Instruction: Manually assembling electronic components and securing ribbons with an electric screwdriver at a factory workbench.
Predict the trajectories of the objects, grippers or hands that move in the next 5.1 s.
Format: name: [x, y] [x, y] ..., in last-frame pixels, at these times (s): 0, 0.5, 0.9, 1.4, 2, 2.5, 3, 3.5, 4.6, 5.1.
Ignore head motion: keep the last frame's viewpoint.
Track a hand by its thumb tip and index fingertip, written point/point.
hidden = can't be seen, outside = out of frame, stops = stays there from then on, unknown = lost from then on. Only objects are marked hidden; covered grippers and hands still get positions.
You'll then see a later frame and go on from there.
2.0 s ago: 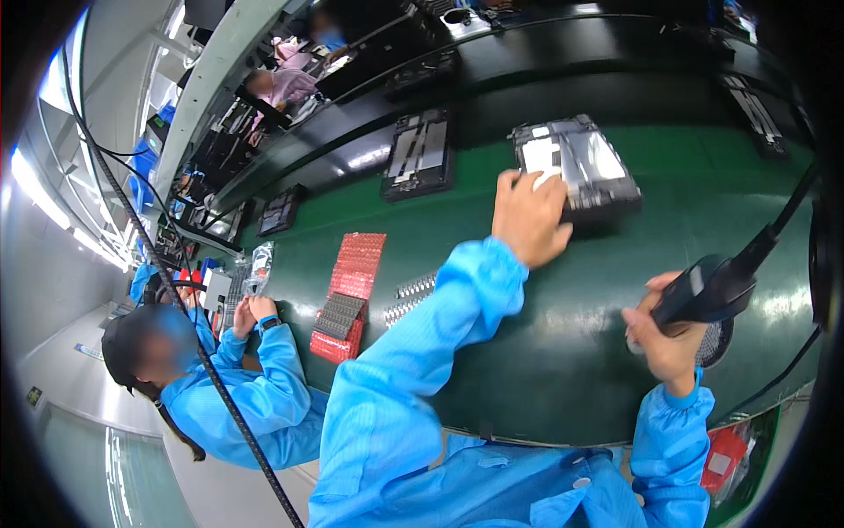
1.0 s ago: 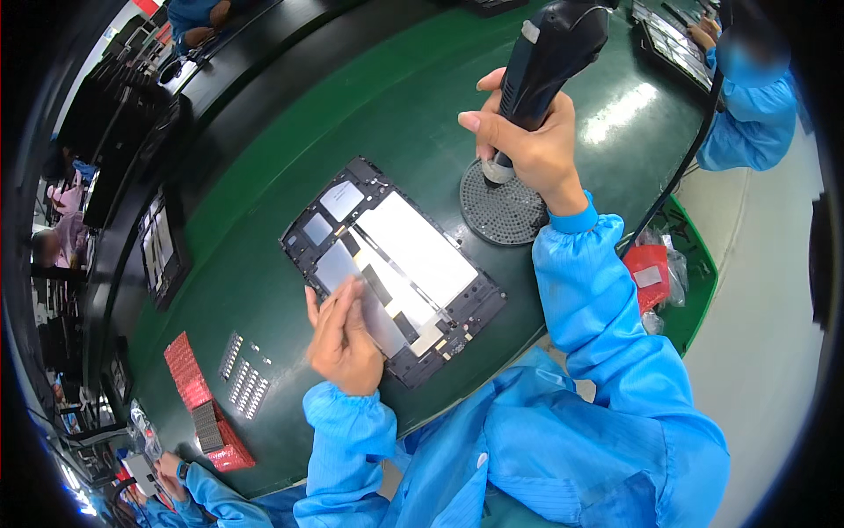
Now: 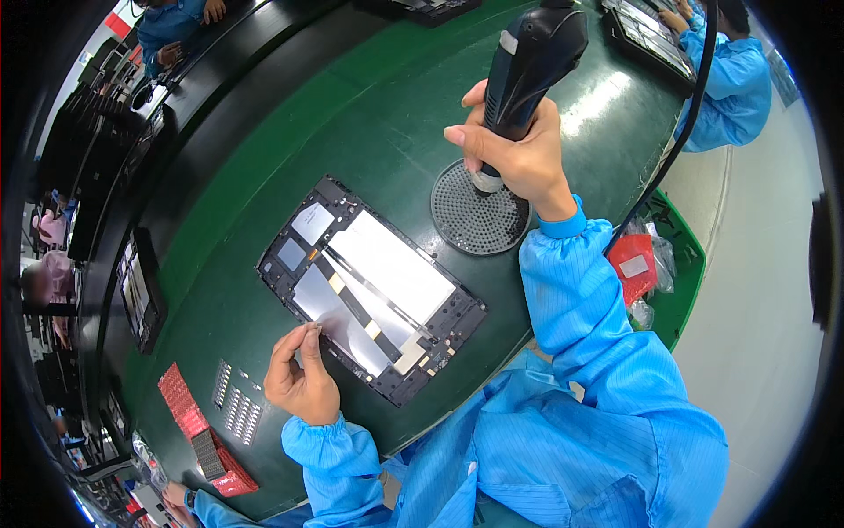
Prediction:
black electric screwdriver: [525, 79] [519, 80] [524, 88] [258, 200] [244, 198] [226, 224] [233, 240] [239, 197] [535, 82] [517, 83]
left hand: [310, 335]/[304, 328] [291, 344]/[282, 339] [301, 327]/[299, 322] [304, 305]/[306, 303] [310, 303]/[310, 302] [311, 304]/[306, 302] [307, 302]/[308, 303] [254, 369]/[243, 361] [285, 273]/[281, 272] [267, 314]/[259, 308]
right hand: [452, 134]/[466, 100] [446, 138]/[462, 106] [437, 134]/[447, 77] [245, 299]/[229, 261] [235, 303]/[214, 264] [225, 311]/[208, 279] [237, 324]/[216, 300] [224, 314]/[202, 240] [452, 143]/[463, 107] [445, 142]/[455, 108]

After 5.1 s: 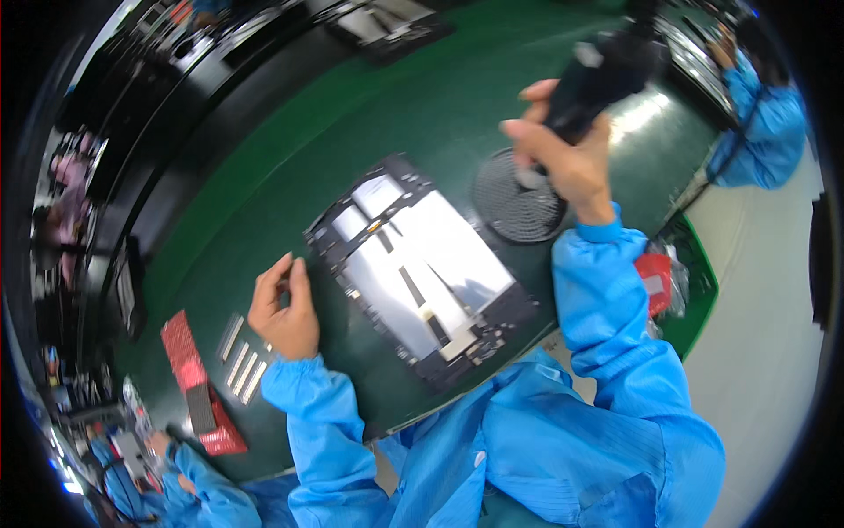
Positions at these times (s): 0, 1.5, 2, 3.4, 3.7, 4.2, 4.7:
black electric screwdriver: [593, 86] [318, 166] [480, 90] [454, 175] [440, 174] [536, 116] [625, 90]
open tablet chassis: [389, 26] [389, 26] [389, 26] [328, 55] [318, 60] [357, 179] [409, 240]
left hand: [300, 263]/[293, 256] [295, 268]/[299, 254] [400, 332]/[387, 306] [334, 110]/[334, 81] [316, 105]/[310, 83] [366, 269]/[365, 221] [450, 353]/[441, 317]
right hand: [520, 123]/[533, 96] [282, 268]/[269, 236] [395, 133]/[398, 85] [404, 239]/[396, 182] [393, 232]/[393, 192] [447, 207]/[461, 140] [541, 119]/[558, 96]

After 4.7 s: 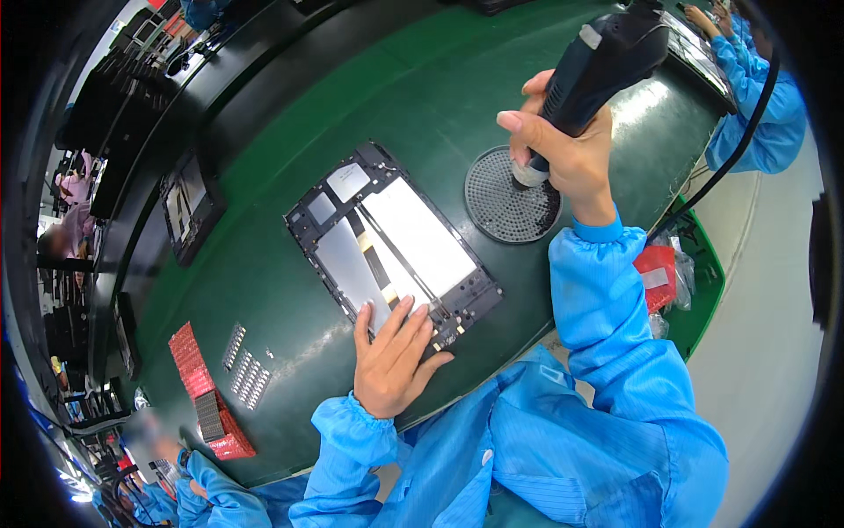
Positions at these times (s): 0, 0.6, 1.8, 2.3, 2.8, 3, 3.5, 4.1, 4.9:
black electric screwdriver: [593, 77] [575, 79] [320, 107] [256, 154] [255, 153] [257, 150] [258, 175] [592, 59] [562, 52]
left hand: [441, 360]/[427, 326] [419, 335]/[423, 322] [326, 255]/[322, 253] stops
right hand: [505, 119]/[522, 91] [493, 129]/[509, 97] [272, 239]/[261, 179] [239, 248]/[236, 212] [235, 247]/[236, 208] [236, 246]/[237, 208] [244, 266]/[235, 240] [505, 101]/[518, 66] [489, 90]/[505, 66]

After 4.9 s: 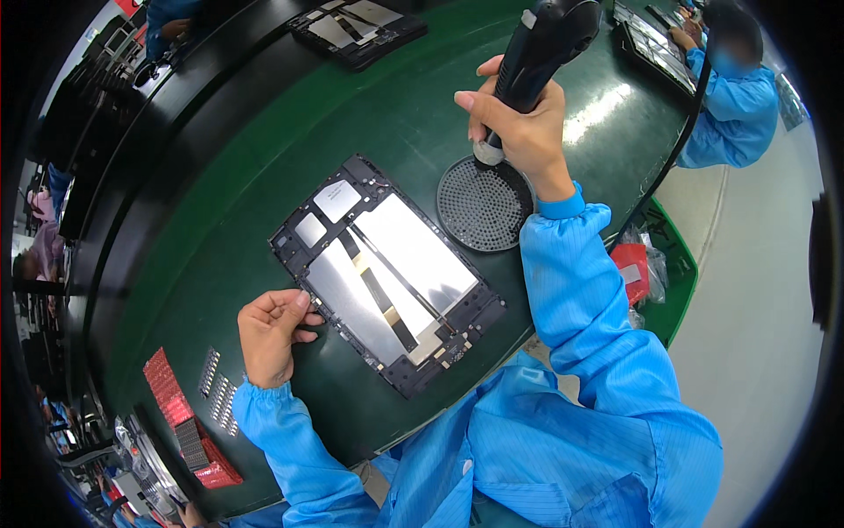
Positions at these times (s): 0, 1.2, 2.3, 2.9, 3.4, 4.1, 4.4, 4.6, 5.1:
black electric screwdriver: [537, 59] [222, 176] [400, 93] [429, 186] [378, 275] [398, 188] [478, 94] [475, 104] [501, 93]
open tablet chassis: [386, 275] [386, 275] [384, 277] [189, 174] [166, 205] stops
open tablet chassis: [359, 29] [359, 29] [359, 29] [359, 29] [282, 57] [245, 146] [319, 254] [334, 269] [334, 269]
left hand: [303, 297]/[305, 296] [313, 283]/[320, 282] [449, 379]/[443, 360] [201, 239]/[185, 218] [284, 139]/[284, 94] [227, 223]/[221, 187] [340, 351]/[326, 313] [362, 381]/[333, 355] [255, 381]/[244, 374]
right hand: [463, 99]/[479, 74] [216, 273]/[210, 235] [310, 160]/[322, 101] [354, 257]/[354, 207] [347, 318]/[342, 281] [354, 234]/[370, 210] [388, 160]/[401, 127] [396, 148]/[411, 116] [409, 149]/[425, 110]

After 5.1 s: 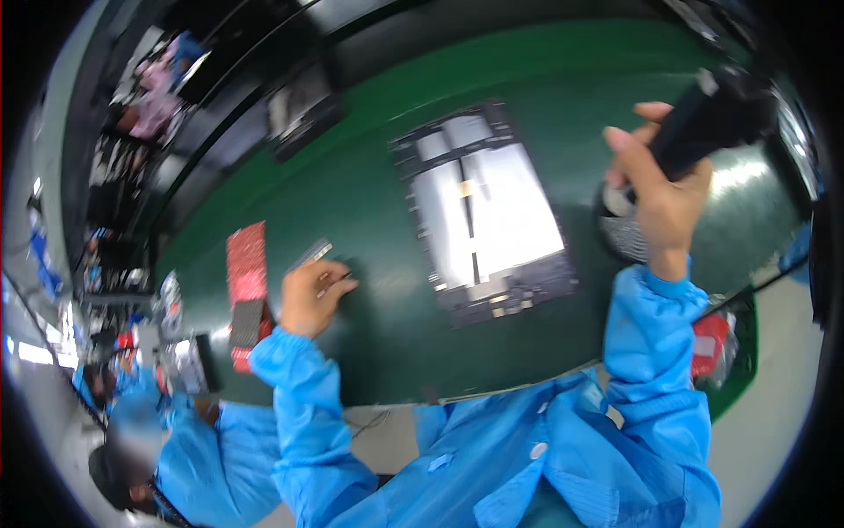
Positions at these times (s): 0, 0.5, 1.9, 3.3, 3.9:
black electric screwdriver: [699, 125] [746, 142] [743, 152] [463, 114] [474, 115]
tiny metal bracket: hidden hidden [436, 239] [454, 233] hidden
left hand: [349, 286]/[341, 275] [388, 222]/[380, 216] [429, 237]/[427, 231] [454, 234]/[442, 230] [455, 232]/[441, 232]
right hand: [618, 134]/[636, 109] [674, 141]/[690, 127] [678, 139]/[693, 113] [389, 202]/[395, 164] [400, 198]/[404, 157]

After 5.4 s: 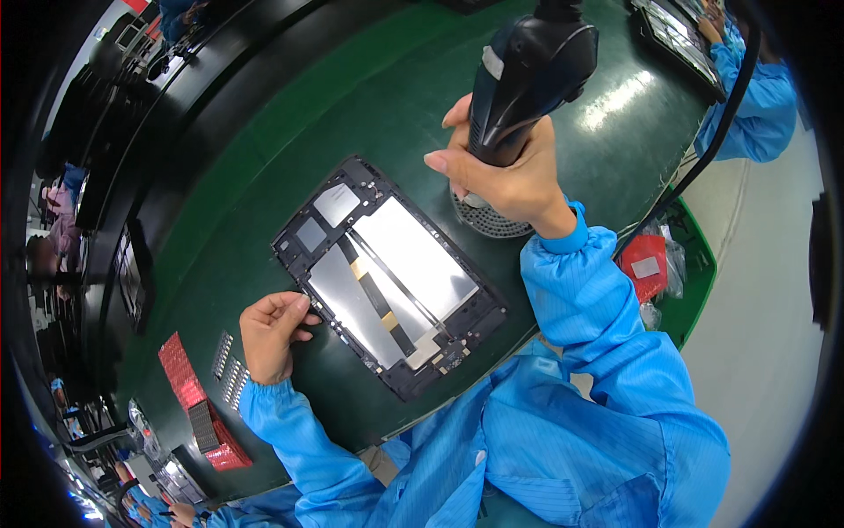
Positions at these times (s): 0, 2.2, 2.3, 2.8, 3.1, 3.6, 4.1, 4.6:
black electric screwdriver: [521, 86] [223, 214] [216, 213] [425, 76] [418, 178] [401, 171] [371, 188] [390, 182]
open tablet chassis: [388, 277] [388, 277] [388, 277] [383, 263] [261, 158] [212, 147] stops
strip of small metal brackets: [222, 354] [222, 354] [222, 354] [222, 354] [222, 354] [222, 354] [227, 356] [240, 341]
left hand: [301, 301]/[302, 299] [314, 289]/[320, 286] [313, 293]/[318, 290] [440, 363]/[426, 344] [283, 224]/[264, 200] [278, 205]/[258, 199] [212, 380]/[203, 371] [222, 327]/[219, 316]
right hand: [432, 161]/[445, 123] [228, 299]/[215, 269] [217, 294]/[207, 260] [358, 154]/[343, 111] [367, 266]/[354, 209] [353, 259]/[343, 198] [338, 255]/[328, 201] [342, 257]/[338, 205]

